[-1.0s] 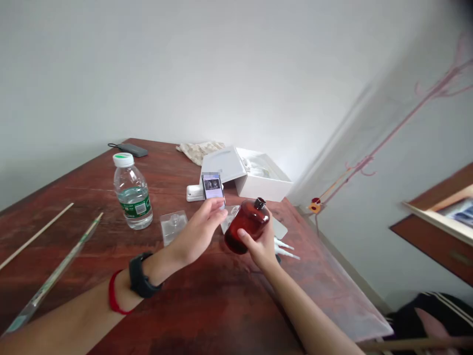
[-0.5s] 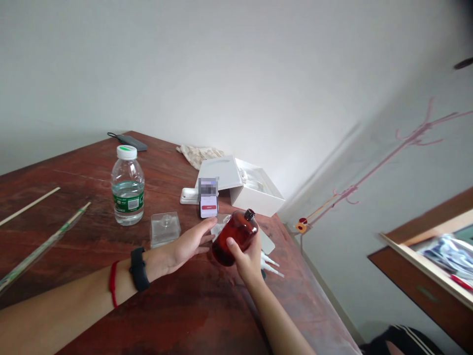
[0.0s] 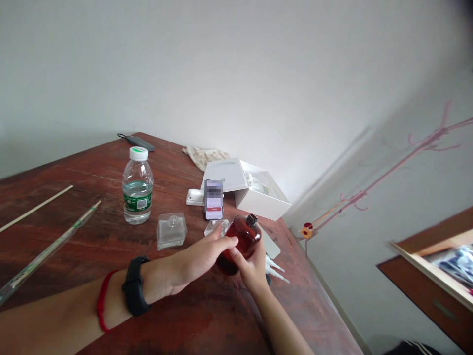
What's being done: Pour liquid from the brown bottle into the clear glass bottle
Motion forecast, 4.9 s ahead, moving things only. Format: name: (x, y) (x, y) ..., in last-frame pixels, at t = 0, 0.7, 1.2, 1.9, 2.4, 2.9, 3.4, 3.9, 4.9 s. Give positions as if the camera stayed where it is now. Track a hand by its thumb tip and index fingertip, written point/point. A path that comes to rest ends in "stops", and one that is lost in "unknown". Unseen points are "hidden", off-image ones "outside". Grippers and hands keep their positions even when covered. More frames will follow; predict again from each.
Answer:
clear square glass bottle: (217, 233) (217, 233) (216, 235) (215, 243) (208, 256) (196, 273) (191, 277) stops
left hand: (235, 237)/(240, 226) (217, 236)/(227, 212) (218, 235)/(222, 214) (208, 237)/(228, 219) (206, 244)/(224, 231) (206, 256)/(218, 256) (198, 266)/(210, 271) unknown

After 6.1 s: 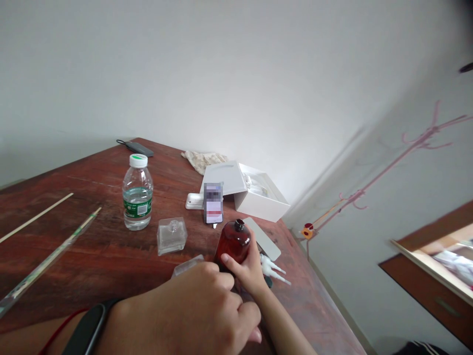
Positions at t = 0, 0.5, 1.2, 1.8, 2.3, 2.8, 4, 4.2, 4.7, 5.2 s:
clear square glass bottle: (191, 278) (191, 278) (191, 278) (191, 278) (189, 280) (183, 291) (201, 290) stops
left hand: (246, 339)/(240, 334) (263, 343)/(285, 328) (234, 261)/(244, 230) (202, 322)/(209, 239) (207, 324)/(207, 257) (204, 322)/(204, 262) (201, 312)/(205, 263) stops

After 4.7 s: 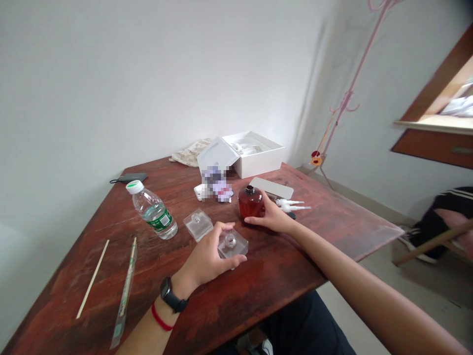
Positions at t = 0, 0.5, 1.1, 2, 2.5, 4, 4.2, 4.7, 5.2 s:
brown bottle: (251, 203) (251, 204) (251, 203) (252, 205) (252, 205) (257, 216) (264, 228) (267, 231) (270, 230)
clear square glass bottle: (233, 246) (233, 245) (233, 245) (233, 245) (232, 245) (227, 249) (225, 251) stops
left hand: (245, 260)/(235, 230) (246, 260)/(235, 230) (246, 259)/(235, 229) (246, 260)/(235, 229) (245, 258)/(234, 230) (251, 272)/(234, 233) (249, 275)/(234, 233) (244, 281)/(236, 231) (241, 270)/(239, 229)
right hand: (244, 221)/(247, 191) (244, 221)/(248, 192) (245, 221)/(248, 192) (245, 221)/(248, 190) (244, 221)/(248, 191) (255, 235)/(256, 197) (265, 253)/(258, 207) (273, 257)/(257, 214) (277, 255)/(258, 214)

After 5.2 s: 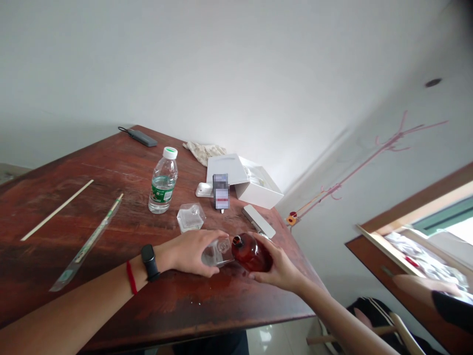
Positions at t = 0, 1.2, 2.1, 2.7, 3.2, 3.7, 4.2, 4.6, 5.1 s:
right hand: (248, 277)/(248, 234) (256, 276)/(245, 233) (261, 272)/(243, 231) stops

